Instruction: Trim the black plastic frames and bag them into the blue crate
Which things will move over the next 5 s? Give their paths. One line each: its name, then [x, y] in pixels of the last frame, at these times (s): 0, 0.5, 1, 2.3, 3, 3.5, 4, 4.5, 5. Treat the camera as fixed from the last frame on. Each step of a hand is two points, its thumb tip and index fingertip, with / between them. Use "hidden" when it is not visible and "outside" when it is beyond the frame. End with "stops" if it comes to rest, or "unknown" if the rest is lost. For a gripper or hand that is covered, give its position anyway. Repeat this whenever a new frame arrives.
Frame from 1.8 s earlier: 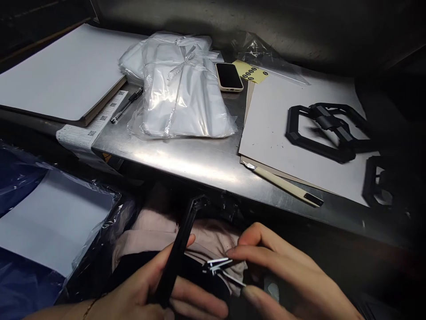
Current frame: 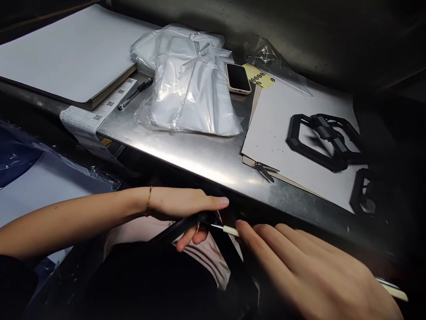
black plastic frame: [200, 242] [201, 246] [202, 247] [203, 247] [202, 248] [202, 249] [201, 248] [192, 241] [184, 235]
cream-handled craft knife: [293, 251] [293, 266] [296, 266] [288, 268] [292, 269] [290, 269] [286, 272] [285, 178] [279, 172]
left hand: [229, 198]/[222, 246] [224, 208]/[212, 239] [222, 207]/[211, 241] [226, 212]/[216, 245] [222, 210]/[216, 244] [224, 208]/[214, 243] [221, 212]/[204, 242] [213, 201]/[206, 235] [214, 200]/[198, 234]
right hand: [274, 249]/[238, 226] [284, 263]/[240, 239] [282, 271]/[250, 236] [280, 265]/[241, 234] [282, 264]/[245, 237] [278, 260]/[241, 236] [271, 268]/[235, 241] [272, 172]/[268, 162] [211, 228]/[201, 221]

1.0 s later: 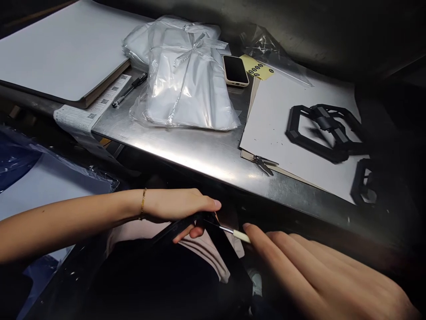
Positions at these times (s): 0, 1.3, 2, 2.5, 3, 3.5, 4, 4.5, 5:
black plastic frame: [200, 242] [200, 242] [199, 243] [200, 244] [199, 243] [190, 236] [181, 231] [173, 233] [185, 235]
cream-handled craft knife: [293, 258] [283, 260] [289, 261] [287, 261] [282, 263] [283, 170] [275, 164] stops
left hand: [219, 202]/[208, 236] [223, 206]/[214, 240] [219, 204]/[213, 238] [221, 203]/[211, 238] [218, 206]/[201, 237] [210, 196]/[204, 230] [211, 195]/[195, 229] [208, 207]/[212, 227] [208, 195]/[197, 231]
right hand: [280, 263]/[247, 229] [277, 257]/[238, 227] [279, 256]/[242, 231] [275, 252]/[238, 230] [268, 261]/[232, 235] [270, 165]/[266, 155] [207, 223]/[197, 217] [195, 214]/[192, 223] [238, 222]/[234, 231]

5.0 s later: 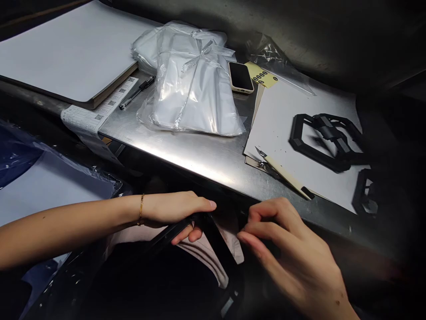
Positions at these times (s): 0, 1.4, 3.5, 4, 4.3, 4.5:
black plastic frame: [193, 242] [195, 246] [193, 247] [189, 244] [191, 242] [183, 237]
cream-handled craft knife: [286, 174] [280, 261] hidden [282, 181] [299, 185] [299, 185]
left hand: [217, 201]/[205, 238] [217, 204]/[214, 244] [218, 205]/[212, 239] [212, 203]/[212, 237] [215, 201]/[202, 233] [217, 201]/[203, 231]
right hand: [249, 232]/[244, 240] [273, 259]/[236, 224] unknown

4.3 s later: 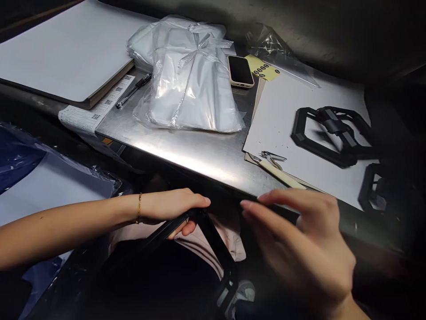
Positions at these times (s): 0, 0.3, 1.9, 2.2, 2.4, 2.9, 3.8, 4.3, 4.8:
black plastic frame: [186, 240] [178, 235] hidden [136, 190] [170, 188] [170, 238] [178, 268] [156, 261] [160, 245]
clear plastic bag: hidden hidden [183, 99] [189, 98] [190, 133] [194, 170] [223, 213] [185, 231] [177, 231]
right hand: [251, 204]/[245, 195] [205, 224]/[198, 215] [194, 102]/[196, 99] [212, 89]/[210, 93] [190, 136]/[190, 147] [201, 210]/[201, 219] [200, 238]/[195, 240] [186, 262]/[181, 252] [173, 245]/[175, 254]

